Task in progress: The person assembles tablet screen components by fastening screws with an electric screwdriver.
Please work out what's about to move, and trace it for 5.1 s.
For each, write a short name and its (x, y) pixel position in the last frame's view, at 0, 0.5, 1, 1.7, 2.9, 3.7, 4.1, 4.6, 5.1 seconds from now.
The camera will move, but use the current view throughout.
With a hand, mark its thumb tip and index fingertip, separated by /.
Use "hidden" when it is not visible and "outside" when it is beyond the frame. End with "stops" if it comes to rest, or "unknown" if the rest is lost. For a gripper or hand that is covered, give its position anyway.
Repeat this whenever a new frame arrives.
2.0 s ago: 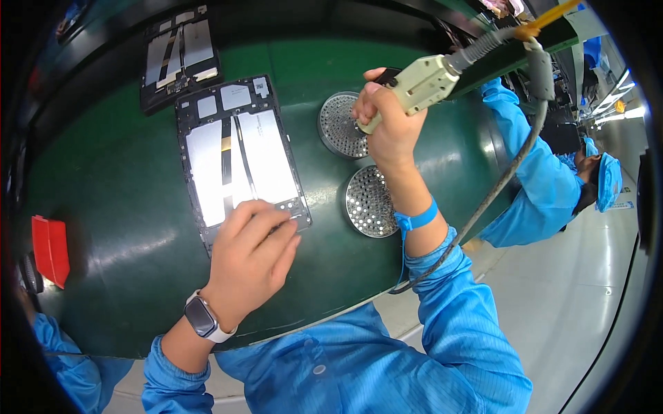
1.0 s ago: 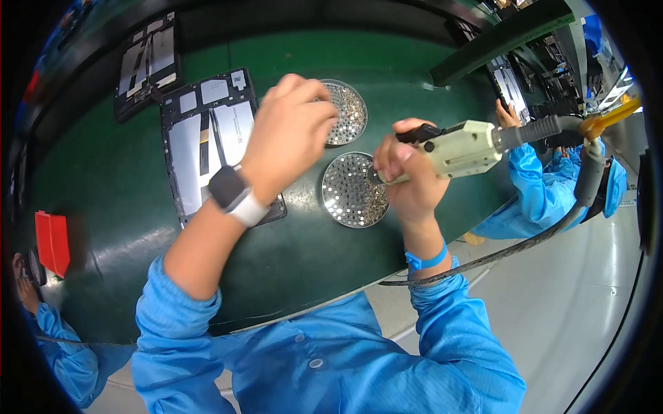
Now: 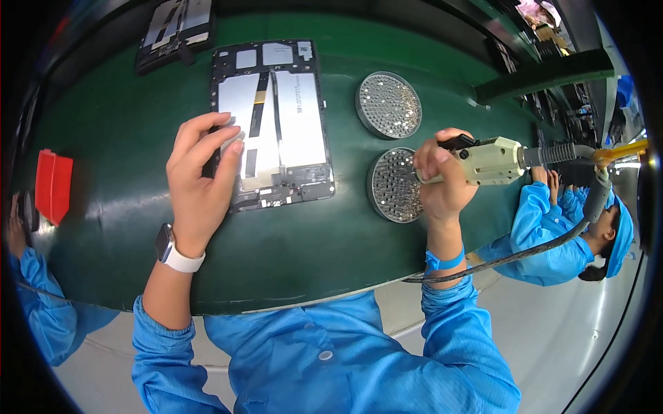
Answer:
pale green electric screwdriver: (485, 162) (431, 172) (407, 192) (491, 188) (486, 160) (495, 170) (475, 165) (471, 167) (487, 178)
tablet screen assembly: (271, 124) (253, 135) (239, 142) (265, 138) outside stops
tablet screen assembly: (178, 25) (178, 25) (178, 25) (178, 25) (128, 32) (170, 72) (276, 122) stops
left hand: (235, 145)/(235, 130) (234, 149)/(235, 134) (238, 157)/(238, 143) (284, 211)/(289, 198) (119, 46)/(98, 69) (119, 133)/(127, 112) (251, 191)/(236, 157) (298, 228)/(305, 220) (310, 212)/(321, 198)
right hand: (437, 151)/(441, 132) (337, 180)/(333, 135) (312, 191)/(313, 158) (409, 174)/(417, 139) (428, 146)/(442, 123) (445, 159)/(452, 132) (423, 159)/(432, 137) (418, 158)/(428, 140) (429, 162)/(440, 137)

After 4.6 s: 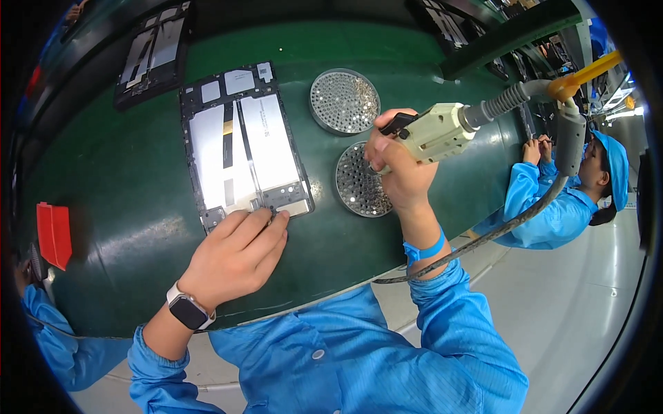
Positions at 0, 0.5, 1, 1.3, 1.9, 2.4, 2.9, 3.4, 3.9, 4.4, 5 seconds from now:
pale green electric screwdriver: (435, 134) (454, 138) (457, 145) (414, 155) (400, 162) (454, 154) (447, 160) (395, 148) (373, 173) (394, 147) (458, 126)
left hand: (272, 243)/(277, 232) (282, 224)/(289, 207) (287, 218)/(284, 206) (291, 216)/(289, 204) (296, 217)/(293, 204) (290, 214)/(291, 203) (285, 217)/(285, 205) (278, 230)/(288, 209) (280, 229)/(287, 211) (275, 224)/(280, 204) (277, 221)/(275, 203)
right hand: (376, 141)/(382, 119) (388, 141)/(392, 112) (378, 154)/(374, 113) (331, 178)/(327, 139) (319, 181)/(315, 145) (401, 159)/(401, 131) (389, 161)/(390, 135) (316, 175)/(304, 131) (291, 198)/(280, 165) (302, 177)/(300, 143) (384, 131)/(380, 96)

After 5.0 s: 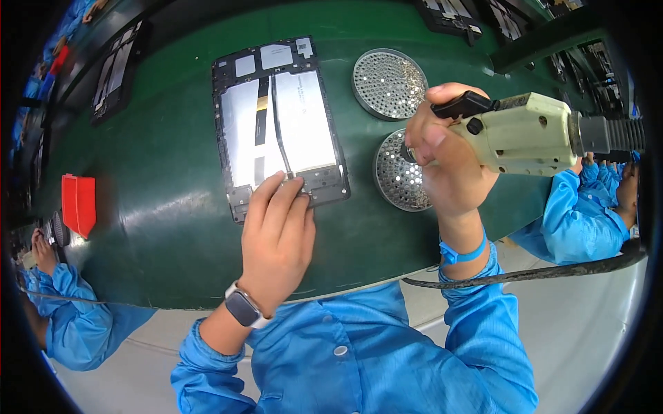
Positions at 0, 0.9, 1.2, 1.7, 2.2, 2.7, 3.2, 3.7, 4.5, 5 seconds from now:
pale green electric screwdriver: (518, 135) (494, 159) (500, 172) (484, 161) (459, 160) (454, 147) (462, 144) (504, 135) (512, 133) (527, 137)
tablet screen assembly: (278, 126) (227, 4) (217, 8) stops
tablet screen assembly: (451, 14) (451, 14) (451, 14) (451, 14) (451, 14) (451, 14) outside (333, 90) (327, 97) (325, 98)
left hand: (304, 215)/(303, 197) (238, 52)/(230, 36) (277, 72)/(273, 59) (284, 72)/(277, 59) (292, 77)/(288, 63) (387, 39)/(378, 4) outside (266, 159)/(249, 126) (344, 181)/(354, 164) (350, 180)/(353, 165)
right hand: (433, 129)/(430, 86) (425, 148)/(435, 116) (428, 157)/(439, 124) (417, 157)/(430, 123) (397, 160)/(409, 126) (409, 146)/(419, 117) (419, 146)/(430, 120) (444, 128)/(463, 103) (451, 122)/(464, 98) (471, 130)/(475, 100)

